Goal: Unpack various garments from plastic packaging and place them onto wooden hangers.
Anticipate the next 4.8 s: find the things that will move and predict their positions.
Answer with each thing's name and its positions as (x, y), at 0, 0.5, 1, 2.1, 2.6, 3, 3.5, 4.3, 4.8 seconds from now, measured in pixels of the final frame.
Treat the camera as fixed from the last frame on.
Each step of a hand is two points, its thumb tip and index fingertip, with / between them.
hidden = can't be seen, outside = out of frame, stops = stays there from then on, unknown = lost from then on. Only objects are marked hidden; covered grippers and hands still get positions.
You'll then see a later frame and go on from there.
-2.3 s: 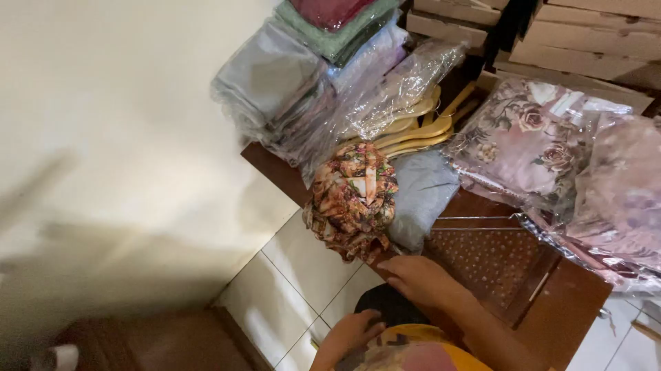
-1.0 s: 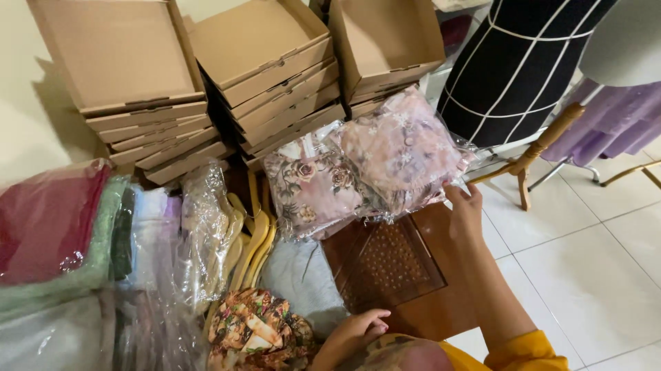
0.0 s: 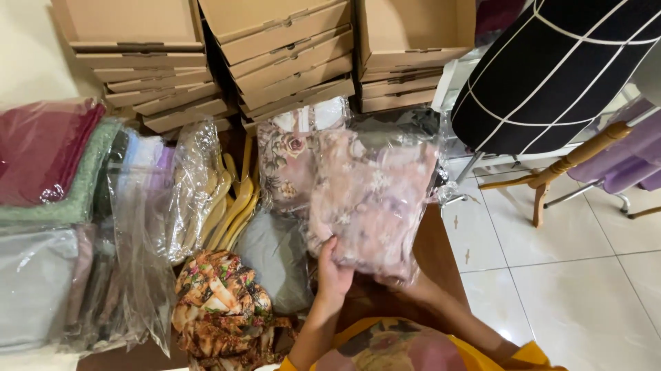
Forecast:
pale pink floral garment: (370, 204) (360, 244) (326, 239) (373, 230) (416, 237) (372, 257) stops
clear plastic garment bag: (375, 198) (381, 241) (349, 233) (350, 235) (281, 188) (314, 158) (337, 153) (348, 146) (347, 155)
left hand: (330, 240)/(340, 233) (291, 269)/(306, 252) (267, 269)/(277, 252) (274, 221)/(286, 214) (182, 226)/(183, 202) (235, 222)/(236, 205) (253, 219)/(253, 189) (334, 238)/(328, 222) (339, 225)/(338, 213)
right hand: (383, 272)/(381, 258) (486, 201)/(428, 194) (449, 207)/(436, 207) (406, 233)/(410, 219) (427, 240)/(407, 204) (374, 200)/(374, 160) (409, 141)/(405, 135) (430, 131)/(419, 125) (377, 230)/(373, 228)

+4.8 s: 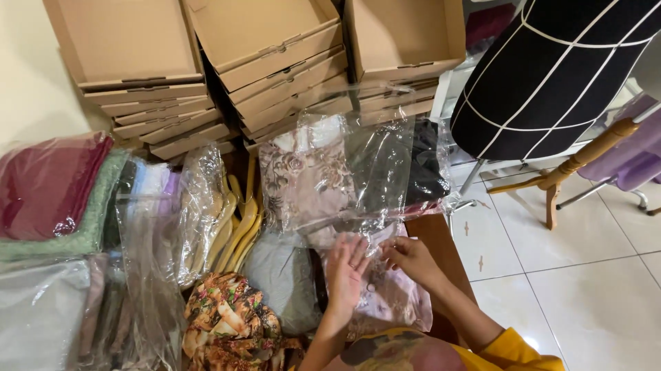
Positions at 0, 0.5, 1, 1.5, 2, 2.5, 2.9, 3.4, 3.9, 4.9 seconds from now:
left hand: (347, 248)/(345, 235) (349, 248)/(348, 239) (383, 267)/(382, 250) (381, 269)/(381, 252) (381, 269)/(382, 262) (382, 260)/(384, 253) (383, 260)/(380, 252) (373, 255)/(377, 251) (339, 245)/(344, 243) (360, 253)/(369, 245)
right hand: (387, 250)/(382, 248) (391, 249)/(390, 246) (382, 257)/(379, 256) (392, 244)/(388, 244) (392, 242)/(388, 240) (397, 238)/(393, 236) (389, 251)/(391, 249) (394, 255)/(390, 255) (428, 241)/(423, 237) (380, 253)/(375, 260)

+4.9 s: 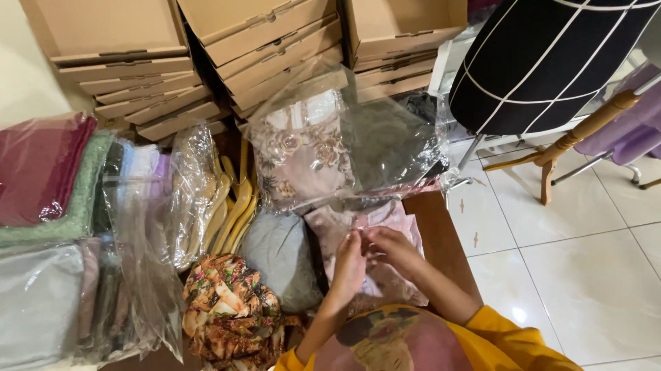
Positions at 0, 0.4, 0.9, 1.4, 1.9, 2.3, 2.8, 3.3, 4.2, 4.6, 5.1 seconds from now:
clear plastic garment bag: (346, 149) (348, 146) (346, 154) (371, 168) (360, 183) (323, 200) (247, 254) (220, 251) (197, 204) (197, 217) (192, 223)
left hand: (352, 233)/(361, 224) (366, 240)/(366, 231) (349, 225)/(344, 212) (297, 198)/(302, 197) (265, 205)/(270, 198) (252, 237)/(236, 231) (204, 306)/(194, 282) (152, 310)/(145, 286) (217, 287)/(189, 262) (220, 288)/(193, 263) (196, 313)/(190, 283)
right hand: (373, 232)/(367, 239) (379, 235)/(375, 233) (393, 233)/(388, 235) (416, 246)/(413, 251) (414, 270)/(410, 272) (385, 278)/(386, 282) (359, 245)/(354, 236) (236, 279)/(231, 240) (126, 240)/(111, 199) (155, 249)/(145, 209) (165, 251)/(188, 205)

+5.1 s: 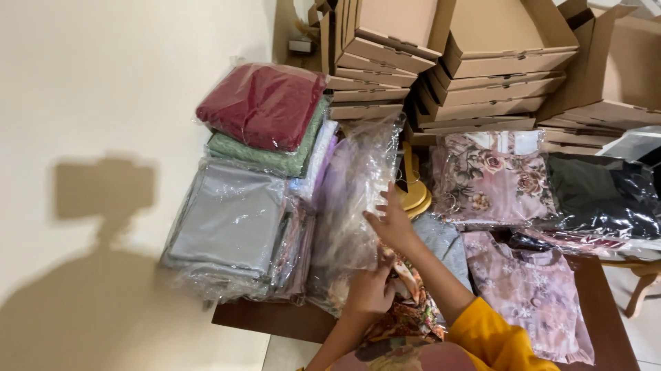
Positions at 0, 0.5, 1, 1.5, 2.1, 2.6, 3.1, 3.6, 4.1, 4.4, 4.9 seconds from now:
black garment: (601, 196) (601, 196) (601, 196) (574, 204) (654, 217) (561, 232) (507, 217) (517, 224) (523, 236) (523, 232) (535, 235)
clear plastic garment bag: (603, 198) (603, 198) (603, 198) (575, 206) (652, 220) (570, 243) (565, 218) (558, 231) (556, 248) (567, 239) (569, 243)
left hand: (393, 281)/(390, 251) (488, 297)/(496, 291) (610, 314)/(624, 313) (588, 296)/(598, 293) (619, 275)/(617, 261) (489, 235)/(487, 223) (493, 236)/(462, 202) (503, 249)/(471, 205) (499, 255)/(475, 213) (497, 252)/(470, 209) (509, 257)/(483, 211)
right hand: (364, 214)/(396, 183) (464, 257)/(459, 243) (606, 283)/(604, 272) (605, 204)/(616, 214) (658, 257)/outside outside outside outside/(629, 242) outside outside outside/(641, 279)

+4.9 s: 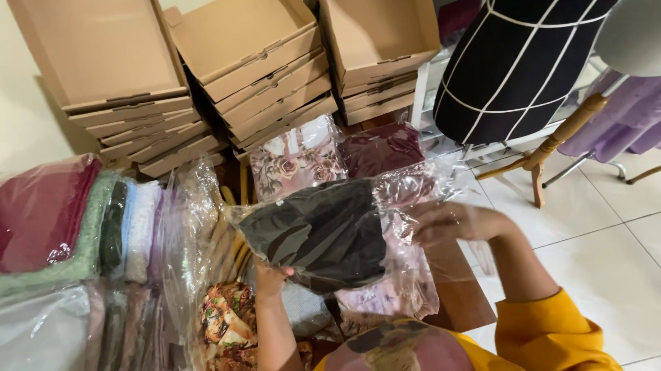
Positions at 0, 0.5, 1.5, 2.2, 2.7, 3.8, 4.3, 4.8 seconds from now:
black garment: (315, 235) (341, 239) (362, 273) stops
clear plastic garment bag: (351, 227) (362, 241) (284, 156) (325, 158) (329, 169) (326, 170) (346, 172) (372, 178)
left hand: (290, 271)/(274, 229) (311, 270)/(298, 229) (231, 255)/(234, 245) (297, 246)/(274, 219) (339, 248)/(332, 233) (294, 235)/(300, 229) (321, 239)/(327, 229) (329, 208)/(339, 208)
right hand: (428, 237)/(411, 236) (373, 246)/(377, 214) (353, 243)/(342, 228) (373, 161)/(369, 153) (365, 157)/(359, 149) (396, 236)/(393, 236) (389, 236)/(403, 207) (368, 257)/(364, 252)

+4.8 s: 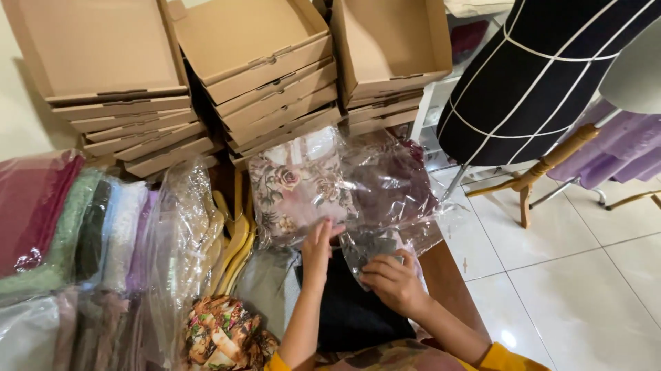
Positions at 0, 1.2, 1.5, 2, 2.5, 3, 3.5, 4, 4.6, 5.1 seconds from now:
clear plastic garment bag: (377, 201) (374, 251) (360, 245) (316, 220) (194, 232) (197, 262) (179, 242) stops
dark maroon garment in plastic bag: (387, 183) (387, 183) (387, 183) (387, 183) (387, 183) (387, 183) (387, 183) (387, 183) (386, 192) (371, 222)
left hand: (327, 225)/(336, 225) (303, 224)/(303, 218) (291, 236)/(293, 229) (146, 323)/(130, 312) (204, 342)/(166, 318) outside (298, 347)/(311, 324) (366, 298)/(372, 274) (387, 280)/(388, 260) (322, 259)/(323, 245)
right hand: (368, 281)/(365, 277) (424, 241)/(426, 242) (411, 249)/(398, 232) (334, 251)/(313, 218) (180, 248)/(175, 215) (191, 265)/(201, 236) (354, 276)/(354, 265) (408, 188)/(430, 174) (404, 197)/(413, 179) (493, 248)/(438, 208)

